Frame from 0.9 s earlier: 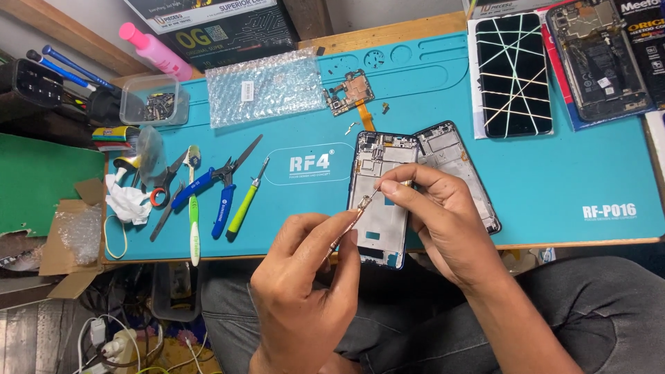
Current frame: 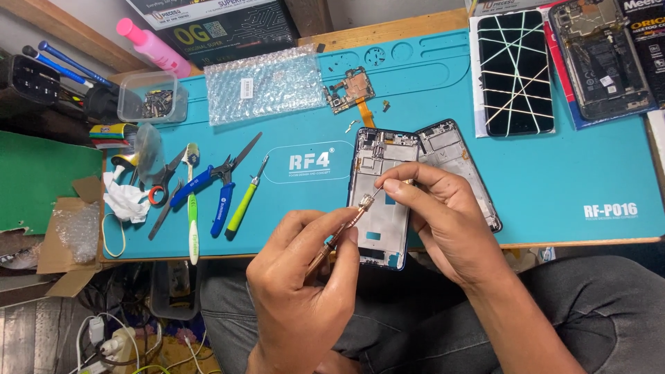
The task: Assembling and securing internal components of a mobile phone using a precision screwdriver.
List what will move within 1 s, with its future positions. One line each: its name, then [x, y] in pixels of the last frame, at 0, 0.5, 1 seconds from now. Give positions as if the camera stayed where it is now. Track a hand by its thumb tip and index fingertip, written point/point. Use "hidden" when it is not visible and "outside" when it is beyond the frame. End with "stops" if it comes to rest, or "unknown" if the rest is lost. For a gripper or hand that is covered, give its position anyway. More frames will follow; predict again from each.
copper-colored precision screwdriver: [346, 225] [341, 224] [334, 203]
phone frame with silver inner plate: [381, 198] [386, 194] [390, 184]
left hand: [351, 228]/[356, 212] [347, 221]/[353, 206] [349, 195]/[351, 177]
right hand: [389, 184]/[380, 180] [386, 182]/[409, 109] [396, 180]/[405, 121]

